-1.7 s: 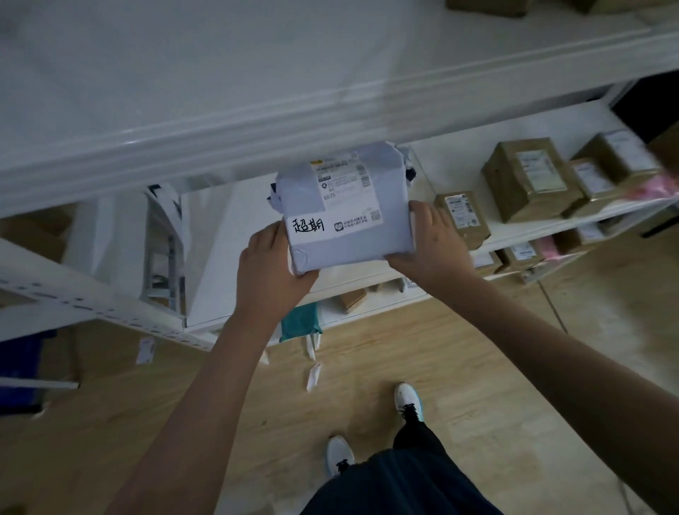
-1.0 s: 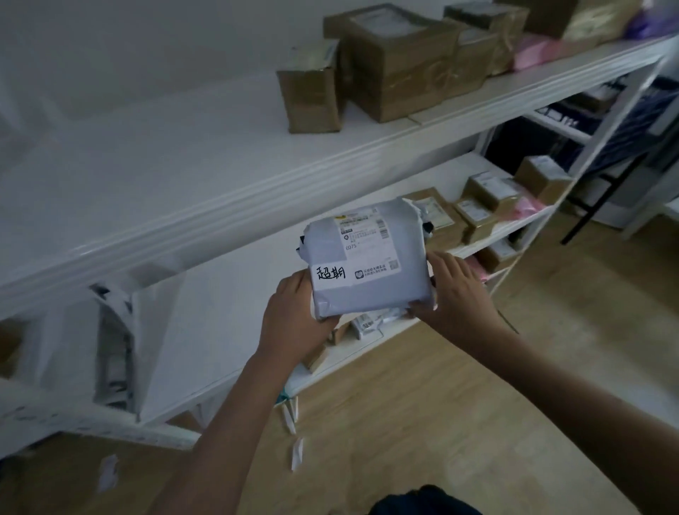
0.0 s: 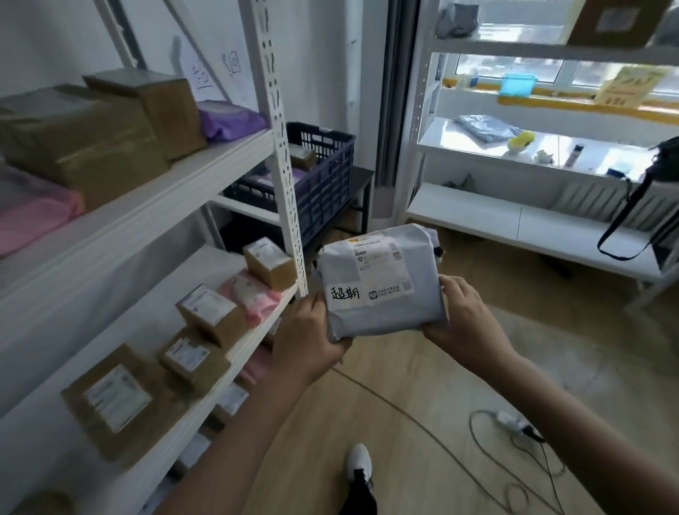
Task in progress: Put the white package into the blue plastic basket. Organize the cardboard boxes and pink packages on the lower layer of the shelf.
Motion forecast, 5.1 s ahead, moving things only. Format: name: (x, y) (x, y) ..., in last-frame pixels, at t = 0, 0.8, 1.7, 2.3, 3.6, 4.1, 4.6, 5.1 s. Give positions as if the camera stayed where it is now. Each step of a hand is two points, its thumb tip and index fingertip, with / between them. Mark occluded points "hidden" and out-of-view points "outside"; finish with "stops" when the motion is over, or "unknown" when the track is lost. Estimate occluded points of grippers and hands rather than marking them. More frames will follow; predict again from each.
white package with black-edged corners: (380, 281) (350, 128) (277, 152) (284, 151) (289, 160) stops
left hand: (350, 336)/(331, 300) (350, 157)/(330, 146) (285, 168)/(270, 166) (289, 164)/(272, 163) (329, 157)/(306, 157) (328, 205)/(306, 205) (292, 240)/(272, 234) (304, 304)/(283, 298)
right hand: (416, 325)/(433, 277) (377, 136)/(375, 114) (300, 152)/(291, 146) (304, 151)/(297, 143) (336, 147)/(327, 136) (329, 174)/(314, 167) (316, 217)/(302, 205) (334, 260)/(323, 245)

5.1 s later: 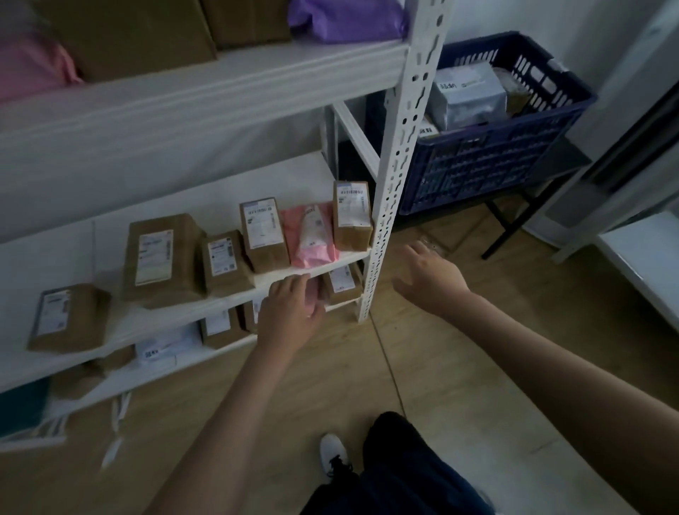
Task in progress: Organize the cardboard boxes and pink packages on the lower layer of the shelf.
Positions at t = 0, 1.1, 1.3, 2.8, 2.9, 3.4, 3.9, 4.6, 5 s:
left hand: (320, 303)/(308, 278) (334, 312)/(316, 294) (339, 311)/(320, 291) (335, 316)/(321, 303) (335, 315)/(324, 303) (336, 304)/(325, 295) (321, 322)/(311, 311) (299, 334)/(288, 321) (303, 322)/(289, 308)
right hand: (392, 277)/(396, 247) (362, 308)/(364, 290) (355, 304)/(361, 290) (350, 310)/(359, 294) (349, 310)/(357, 294) (349, 299)/(357, 289) (355, 317)/(359, 308) (311, 320)/(319, 307) (316, 310)/(318, 310)

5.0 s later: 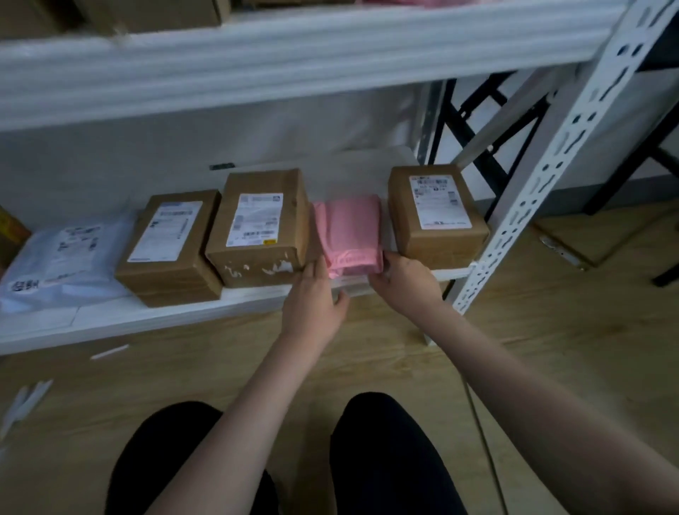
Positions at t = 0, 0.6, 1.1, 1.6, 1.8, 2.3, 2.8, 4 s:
small flat pink package: (350, 236) (349, 236) (366, 236) (350, 260) (353, 255) (357, 226) (354, 211) (359, 240)
left hand: (346, 288)/(324, 254) (346, 287)/(330, 265) (377, 301)/(374, 281) (347, 308)/(318, 265) (354, 297)/(337, 283) (352, 285)/(331, 267) (352, 276)/(327, 262) (259, 297)/(249, 281)
right hand: (377, 272)/(381, 276) (375, 274)/(378, 267) (384, 269)/(386, 236) (357, 305)/(378, 274) (352, 298)/(373, 288) (364, 285)/(374, 253) (371, 274)/(380, 231) (315, 289)/(321, 261)

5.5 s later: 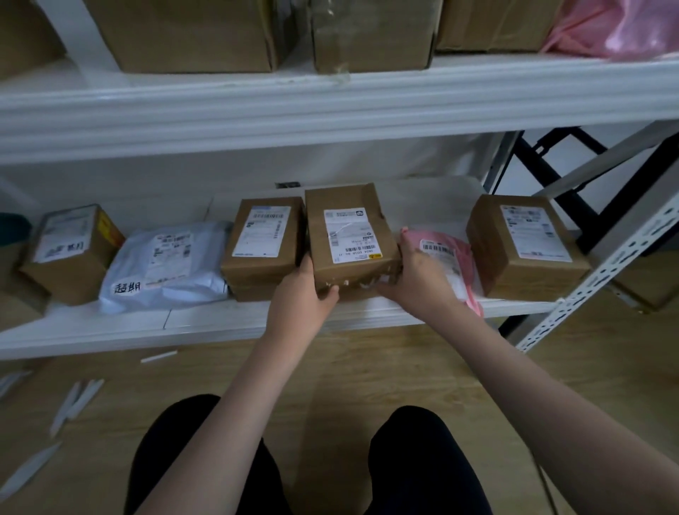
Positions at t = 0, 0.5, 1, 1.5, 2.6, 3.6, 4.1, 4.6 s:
scuffed cardboard box with yellow-marked label: (351, 240) (358, 208) (365, 242) (376, 248) (365, 247) stops
narrow cardboard box with blue-marked label: (263, 245) (263, 245) (263, 245) (263, 245) (268, 241) (258, 210) (270, 235) (279, 257)
left hand: (335, 283)/(316, 252) (335, 278)/(308, 225) (344, 299)/(332, 259) (351, 298)/(342, 288) (255, 287)/(235, 255) (230, 272)/(194, 229) (248, 300)/(224, 253) (258, 305)/(246, 276)
right hand: (371, 283)/(399, 244) (387, 273)/(413, 224) (389, 296)/(409, 253) (405, 299)/(422, 255) (270, 283)/(297, 248) (260, 271)/(285, 210) (270, 295)/(294, 241) (281, 307)/(302, 263)

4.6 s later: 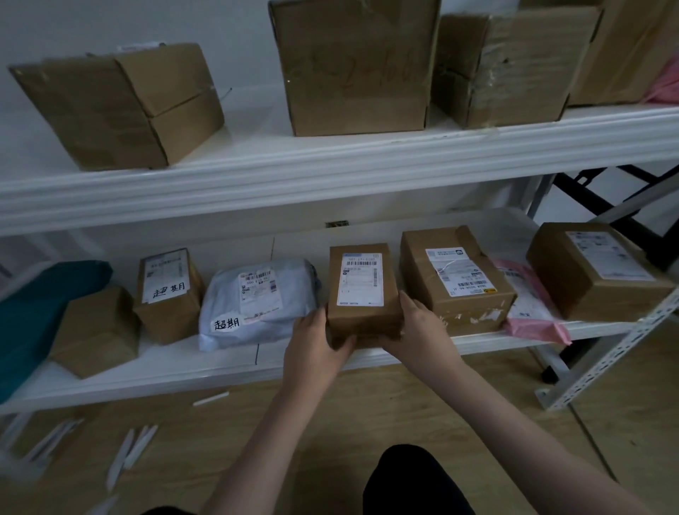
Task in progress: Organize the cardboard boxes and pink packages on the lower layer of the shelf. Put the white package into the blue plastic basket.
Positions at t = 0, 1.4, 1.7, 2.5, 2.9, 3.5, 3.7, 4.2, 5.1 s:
white package with red-trimmed label: (257, 302) (259, 292) (266, 300) (241, 270) (319, 266) (648, 352) outside hidden hidden
left hand: (355, 336)/(339, 308) (248, 333)/(239, 307) (249, 340)/(238, 320) (214, 331)/(189, 307) (282, 325)/(259, 299) (562, 395)/(530, 335) outside unknown
right hand: (379, 336)/(394, 293) (249, 330)/(311, 267) (280, 336)/(304, 302) (269, 318)/(293, 270) (332, 322)/(368, 275) (636, 446)/outside outside unknown

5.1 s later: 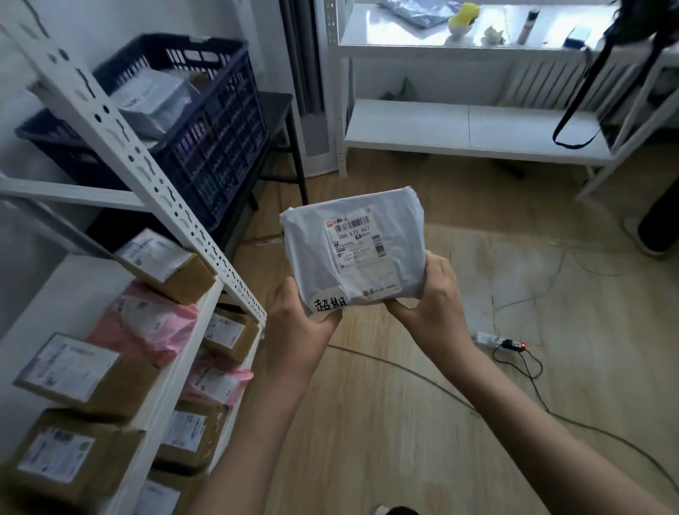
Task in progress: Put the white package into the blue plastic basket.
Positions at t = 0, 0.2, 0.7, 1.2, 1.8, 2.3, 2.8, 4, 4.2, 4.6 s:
white package with red-trimmed label: (355, 250) (353, 217) (316, 121) (297, 36) (187, 17) (118, 48) (128, 70) (135, 73) stops
left hand: (343, 306)/(305, 297) (339, 271)/(299, 262) (304, 176)/(268, 163) (293, 78)/(266, 72) (204, 47)/(176, 43) (140, 62)/(116, 68) (149, 83)/(124, 87) (188, 66)/(144, 65) (209, 97)/(173, 106) (289, 230)/(263, 268)
right hand: (379, 295)/(414, 252) (376, 262)/(412, 218) (343, 163)/(377, 119) (323, 62)/(343, 24) (224, 25)/outside (159, 51)/(153, 31) (164, 70)/(158, 54) (200, 47)/(170, 21) (208, 64)/(178, 53) (253, 139)/(215, 135)

